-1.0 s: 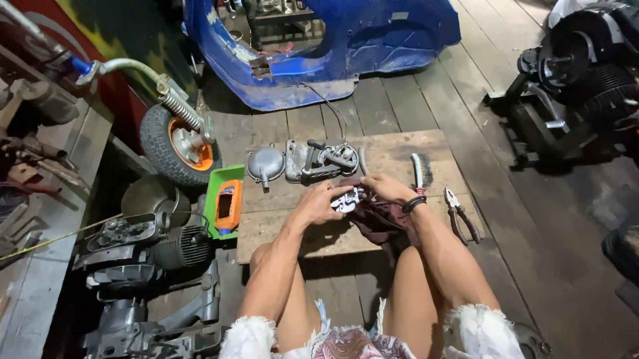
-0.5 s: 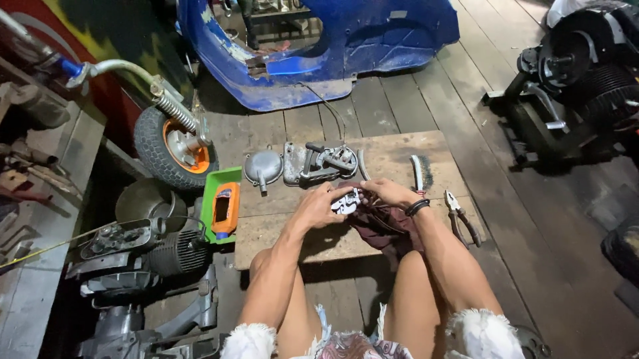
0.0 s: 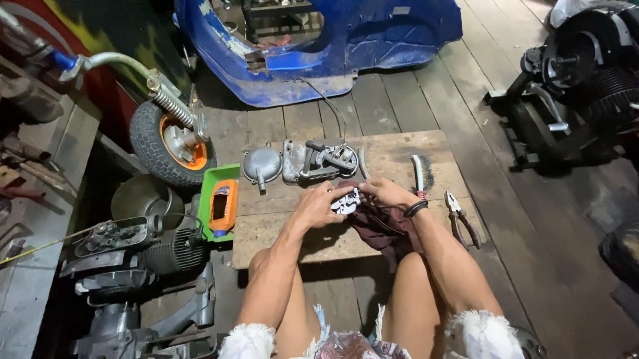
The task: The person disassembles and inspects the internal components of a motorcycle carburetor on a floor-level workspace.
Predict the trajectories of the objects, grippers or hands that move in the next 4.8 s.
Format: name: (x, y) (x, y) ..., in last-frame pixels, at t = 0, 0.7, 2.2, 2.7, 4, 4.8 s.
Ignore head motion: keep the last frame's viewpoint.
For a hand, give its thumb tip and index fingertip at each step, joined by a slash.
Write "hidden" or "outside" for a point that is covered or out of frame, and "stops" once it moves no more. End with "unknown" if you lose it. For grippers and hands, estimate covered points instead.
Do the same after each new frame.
right hand: (362, 186)/(366, 196) (363, 184)/(365, 194) (364, 183)/(365, 192) (362, 183)/(363, 187) (360, 183)/(368, 196) (361, 185)/(361, 183)

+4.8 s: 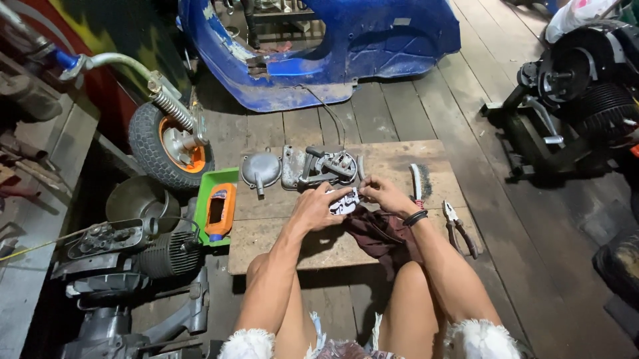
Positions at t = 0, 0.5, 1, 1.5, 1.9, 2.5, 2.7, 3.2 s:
left hand: (343, 219)/(350, 190) (345, 219)/(350, 191) (345, 218)/(349, 191) (345, 219)/(350, 191) (347, 221)/(350, 190) (350, 206)/(349, 182) stops

